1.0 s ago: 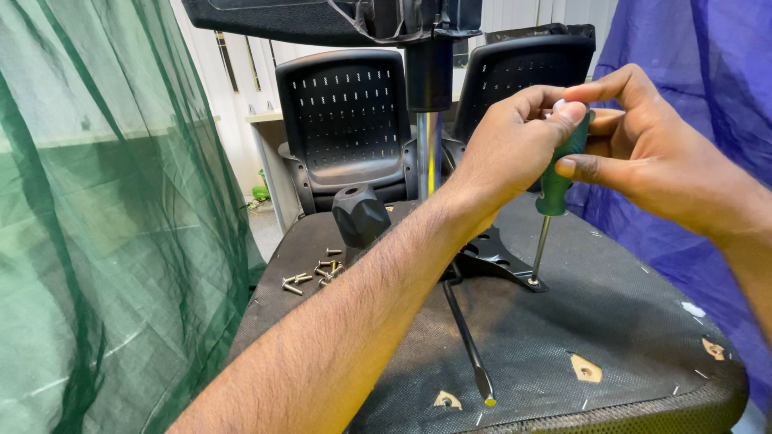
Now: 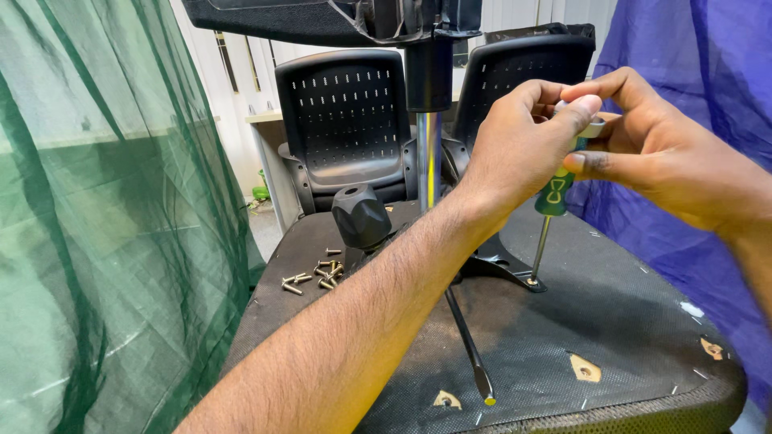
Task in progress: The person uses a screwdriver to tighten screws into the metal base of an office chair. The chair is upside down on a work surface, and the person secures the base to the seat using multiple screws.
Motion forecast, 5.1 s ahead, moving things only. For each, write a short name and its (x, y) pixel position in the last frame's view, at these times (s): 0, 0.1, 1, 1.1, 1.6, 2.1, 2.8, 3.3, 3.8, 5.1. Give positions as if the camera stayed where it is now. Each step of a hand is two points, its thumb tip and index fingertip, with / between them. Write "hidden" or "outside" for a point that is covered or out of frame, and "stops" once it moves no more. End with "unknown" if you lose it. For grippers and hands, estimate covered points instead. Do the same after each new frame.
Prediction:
left hand: (587, 103)/(579, 104) (584, 104)/(582, 102) (603, 110)/(564, 108) (600, 111)/(568, 112) (576, 111)/(568, 109) (568, 107)/(583, 104) (573, 105)/(598, 98) (569, 104)/(586, 97) (605, 117)/(555, 107) (574, 111)/(593, 99)
right hand: (573, 160)/(562, 105) (570, 165)/(565, 108) (576, 164)/(564, 107) (575, 164)/(563, 108) (552, 172)/(556, 109) (553, 167)/(569, 105) (554, 162)/(590, 100) (547, 165)/(586, 106) (584, 155)/(569, 103) (548, 154)/(577, 100)

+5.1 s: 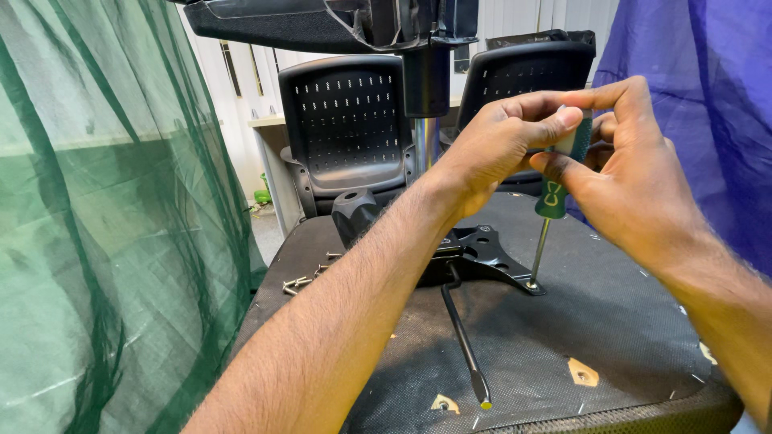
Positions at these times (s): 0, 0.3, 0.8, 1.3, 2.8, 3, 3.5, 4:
left hand: (572, 113)/(591, 102) (571, 111)/(595, 101) (566, 107)/(560, 104) (584, 119)/(563, 114) (541, 115)/(569, 111) (571, 107)/(545, 112) (561, 114)/(565, 113) (577, 118)/(529, 111)
right hand: (547, 155)/(574, 102) (542, 153)/(580, 103) (553, 165)/(551, 99) (542, 160)/(561, 102) (563, 156)/(544, 98) (548, 160)/(549, 94) (565, 156)/(547, 96) (536, 166)/(545, 97)

